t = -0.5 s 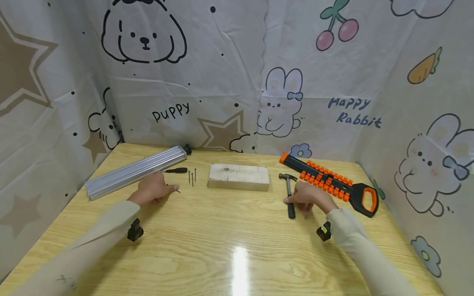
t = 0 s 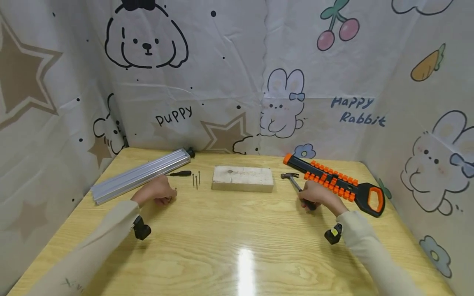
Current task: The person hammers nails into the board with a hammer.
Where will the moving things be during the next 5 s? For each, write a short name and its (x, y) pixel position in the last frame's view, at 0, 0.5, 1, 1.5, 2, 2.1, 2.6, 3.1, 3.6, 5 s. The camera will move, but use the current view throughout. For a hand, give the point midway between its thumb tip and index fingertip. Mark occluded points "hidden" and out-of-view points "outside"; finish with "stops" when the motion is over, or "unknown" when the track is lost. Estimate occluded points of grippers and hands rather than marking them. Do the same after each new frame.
claw hammer with black handle: (299, 189) (304, 186) (295, 172) (287, 167) (280, 168) (277, 169) (267, 164) (263, 154) (260, 161) (260, 160)
thin metal nail: (176, 190) (200, 178) (222, 167) (231, 167) (233, 167) (232, 168) (236, 168) stops
left hand: (173, 194) (193, 182) (225, 165) (238, 165) stops
right hand: (299, 198) (304, 194) (297, 178) (289, 172) (281, 173) (279, 173) (269, 168) (265, 158) (263, 166) (264, 164)

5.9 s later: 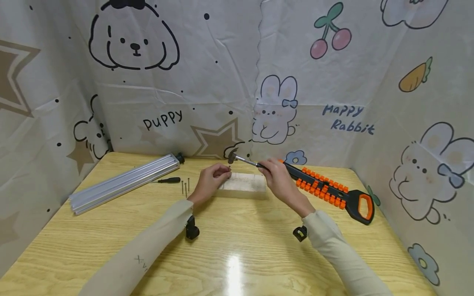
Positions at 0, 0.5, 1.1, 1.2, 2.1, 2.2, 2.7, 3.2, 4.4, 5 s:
claw hammer with black handle: (253, 164) (252, 165) (252, 167) (252, 167) (251, 166) (251, 167) (249, 168) (255, 156) (266, 169) (269, 172)
left hand: (230, 171) (230, 172) (230, 172) (230, 172) (231, 173) (231, 173) (231, 173) (231, 172) (211, 169) (184, 182)

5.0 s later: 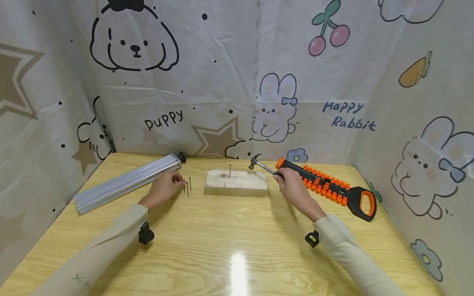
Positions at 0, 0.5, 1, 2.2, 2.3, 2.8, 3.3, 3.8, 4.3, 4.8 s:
claw hammer with black handle: (270, 170) (269, 173) (270, 174) (270, 176) (270, 176) (272, 175) (268, 173) (264, 166) (259, 156) (258, 165)
thin metal nail: (184, 187) (182, 189) hidden (220, 165) (225, 163) (236, 168) (235, 169) (236, 172) stops
left hand: (185, 181) (180, 187) (181, 187) (222, 157) (225, 155) (238, 165) (238, 167) stops
right hand: (272, 176) (272, 178) (273, 179) (273, 180) (273, 180) (274, 179) (271, 178) (266, 171) (262, 164) (262, 170)

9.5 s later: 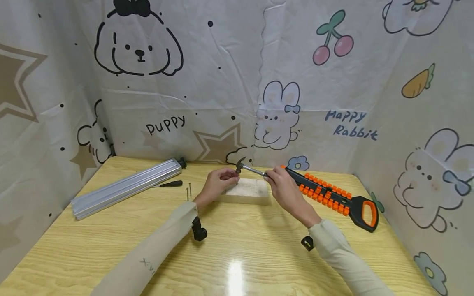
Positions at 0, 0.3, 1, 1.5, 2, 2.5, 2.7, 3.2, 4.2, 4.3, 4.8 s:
claw hammer with black handle: (258, 173) (258, 170) (261, 166) (259, 174) (259, 174) (267, 170) (270, 171) (267, 174) (270, 174) stops
thin metal nail: (187, 194) (187, 194) (187, 194) (187, 194) (187, 194) (187, 194) (187, 194) (184, 198) (202, 175) (205, 175) (225, 167)
left hand: (239, 176) (239, 176) (239, 176) (239, 177) (236, 172) (195, 174) (187, 188) (184, 195) (202, 174) (207, 169) (230, 160)
right hand: (263, 177) (263, 173) (264, 174) (262, 179) (261, 179) (270, 176) (272, 176) (270, 180) (273, 180) stops

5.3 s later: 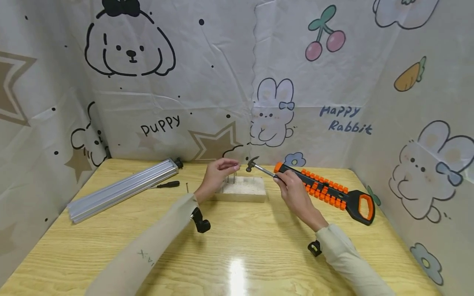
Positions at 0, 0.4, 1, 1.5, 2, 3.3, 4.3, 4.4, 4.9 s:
claw hammer with black handle: (269, 173) (268, 173) (267, 172) (265, 170) (269, 155) (268, 153) (260, 170) stops
left hand: (238, 165) (241, 171) stops
right hand: (272, 178) (271, 179) (270, 177) (268, 176) (270, 165) (268, 162) (263, 175) stops

